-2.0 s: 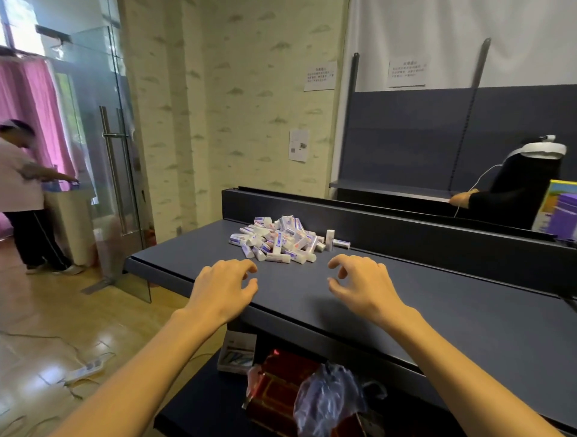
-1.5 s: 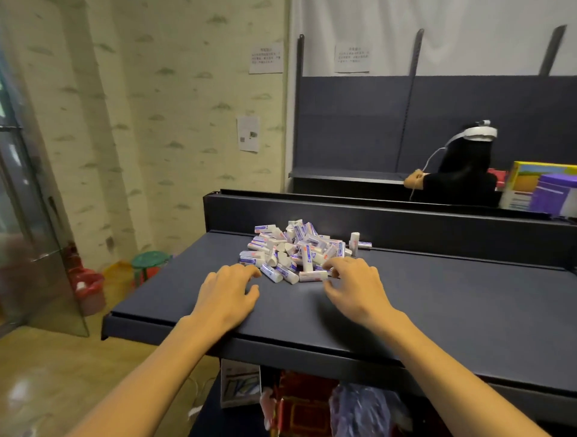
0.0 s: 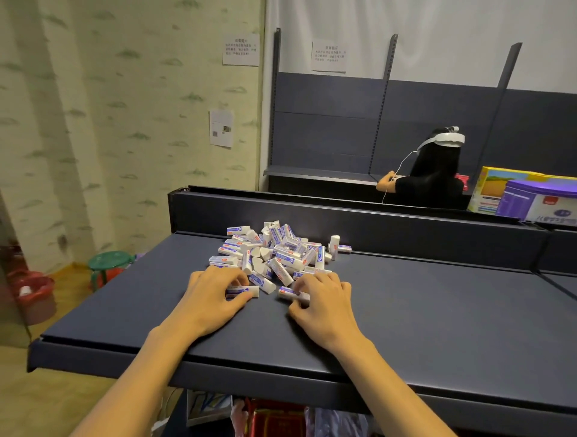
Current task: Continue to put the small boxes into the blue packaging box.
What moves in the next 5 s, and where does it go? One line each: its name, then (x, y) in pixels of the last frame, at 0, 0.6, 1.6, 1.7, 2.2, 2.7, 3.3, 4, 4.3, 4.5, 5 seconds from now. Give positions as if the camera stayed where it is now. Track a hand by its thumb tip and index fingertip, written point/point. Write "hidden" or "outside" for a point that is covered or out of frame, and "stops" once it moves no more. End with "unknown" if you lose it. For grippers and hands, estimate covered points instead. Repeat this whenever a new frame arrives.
small white and blue box: (242, 291) (248, 293) (321, 311) (345, 319) (514, 350) outside outside outside outside outside outside
small white and blue box: (294, 295) (299, 300) (400, 330) (422, 337) outside outside outside outside outside outside outside
left hand: (255, 290)/(248, 289) (256, 295)/(258, 286) (330, 326)/(331, 313) (355, 335)/(357, 320) (542, 385)/(525, 355) outside outside outside outside outside outside
right hand: (294, 295)/(292, 284) (293, 300)/(304, 311) (406, 332)/(393, 307) (425, 338)/(415, 319) outside outside outside outside outside outside outside

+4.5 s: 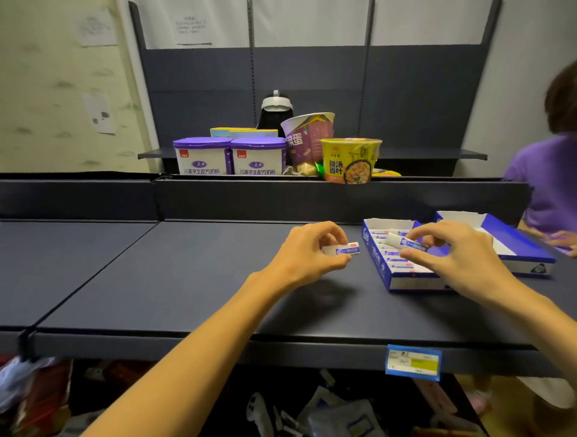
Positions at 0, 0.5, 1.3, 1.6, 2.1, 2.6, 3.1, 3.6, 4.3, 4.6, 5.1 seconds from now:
small white and blue box: (342, 249) (371, 222) (387, 219) (389, 219) (388, 220) (389, 220) (387, 217) (411, 213) (420, 230) (417, 237) (419, 241)
small white and blue box: (407, 243) (417, 227) (414, 226) (414, 228) (414, 229) (410, 236) (409, 234) (417, 234) stops
left hand: (351, 256)/(345, 244) (377, 228)/(371, 217) (390, 224)/(386, 215) (391, 225)/(387, 217) (390, 224)/(385, 215) (391, 225)/(387, 217) (391, 221)/(386, 212) (411, 218)/(404, 212) (419, 234)/(414, 227) (422, 240)/(414, 229) (418, 236)/(410, 229)
right hand: (400, 251)/(404, 236) (412, 232)/(415, 222) (403, 227)/(402, 219) (402, 231)/(399, 221) (404, 234)/(401, 225) (403, 236)/(399, 230) (405, 224)/(405, 216) (420, 217)/(420, 213) stops

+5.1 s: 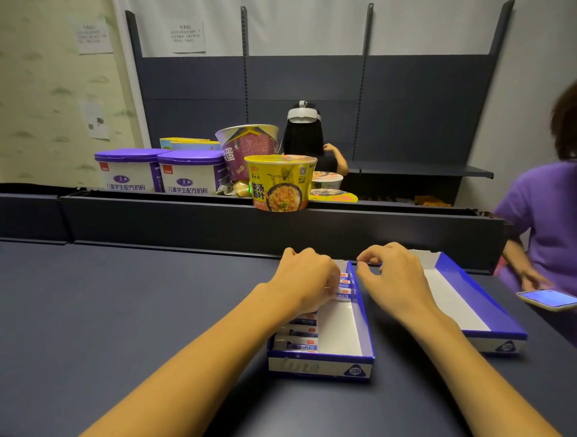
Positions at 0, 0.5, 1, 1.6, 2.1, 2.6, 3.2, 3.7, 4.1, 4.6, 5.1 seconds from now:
left hand: (344, 287)/(340, 274) (325, 273)/(324, 263) (145, 297)/(149, 285) outside outside outside outside outside outside outside outside
right hand: (354, 261)/(360, 256) (341, 250)/(341, 236) (204, 272)/(205, 248) outside outside outside outside outside outside outside outside

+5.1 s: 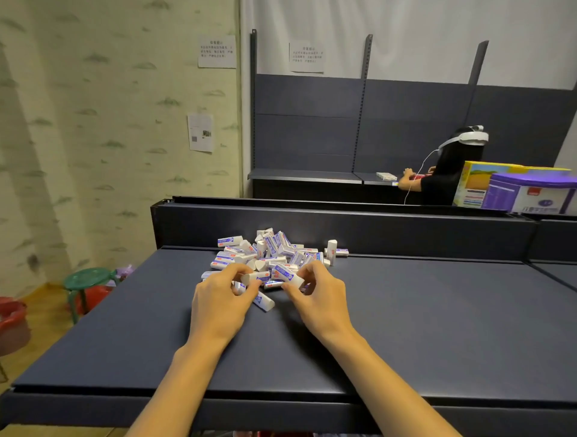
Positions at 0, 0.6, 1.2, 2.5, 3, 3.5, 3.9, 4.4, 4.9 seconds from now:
small white and blue box: (255, 278) (264, 284) (407, 302) outside outside outside outside outside outside
small white and blue box: (288, 276) (334, 298) (491, 332) outside outside outside outside outside outside
left hand: (259, 279)/(254, 272) (264, 288)/(262, 284) (406, 306)/(404, 301) outside outside outside outside outside outside
right hand: (282, 282)/(297, 281) (327, 302)/(326, 289) (475, 336)/(477, 327) outside outside outside outside outside outside

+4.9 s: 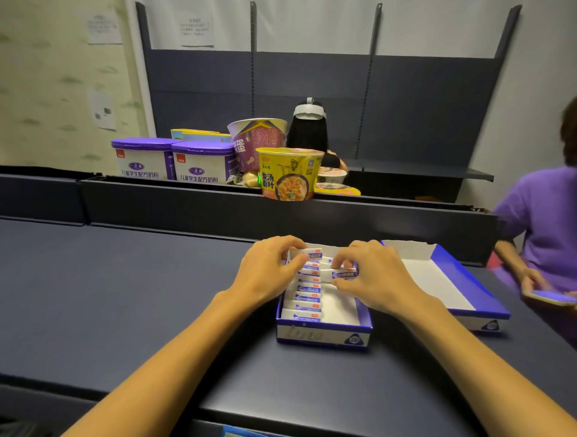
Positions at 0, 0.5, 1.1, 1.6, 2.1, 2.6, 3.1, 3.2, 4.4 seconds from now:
small white and blue box: (307, 254) (304, 253) (304, 255) (305, 259) (308, 262) (338, 263) (344, 283) (343, 286) (335, 286)
left hand: (308, 251)/(306, 244) (303, 252)/(302, 245) (303, 252)/(302, 245) (304, 255)/(304, 248) (309, 258)/(309, 251) (339, 264)/(333, 262) (344, 282)/(341, 274) (346, 284)/(340, 275) (182, 259)/(179, 249)
right hand: (327, 275)/(329, 263) (328, 271)/(330, 258) (331, 273)/(331, 261) (331, 281)/(334, 267) (329, 279)/(332, 265) (364, 249)/(367, 243) (362, 249)/(366, 246) (361, 249)/(365, 246) (217, 230)/(218, 218)

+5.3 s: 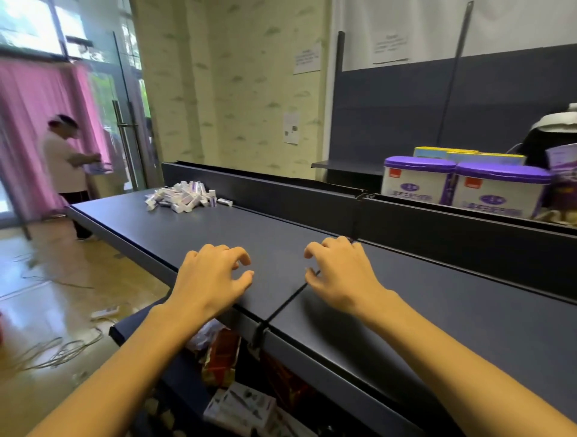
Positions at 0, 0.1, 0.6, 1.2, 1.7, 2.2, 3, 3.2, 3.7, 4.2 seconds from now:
left hand: (255, 264)/(251, 255) (241, 257)/(238, 249) (192, 221)/(192, 217) (123, 209)/(127, 207) (101, 192)/(107, 191) (114, 194)/(119, 193) (142, 189)/(149, 188) (145, 189)/(152, 189) (147, 195)/(156, 193) (140, 189)/(148, 187)
right hand: (307, 261)/(304, 248) (291, 253)/(290, 243) (233, 214)/(235, 207) (171, 206)/(176, 200) (144, 197)/(151, 195) (144, 190)/(150, 188) (146, 192)/(149, 193) (146, 190)/(153, 190) (150, 194)/(162, 191) (141, 191)/(142, 191)

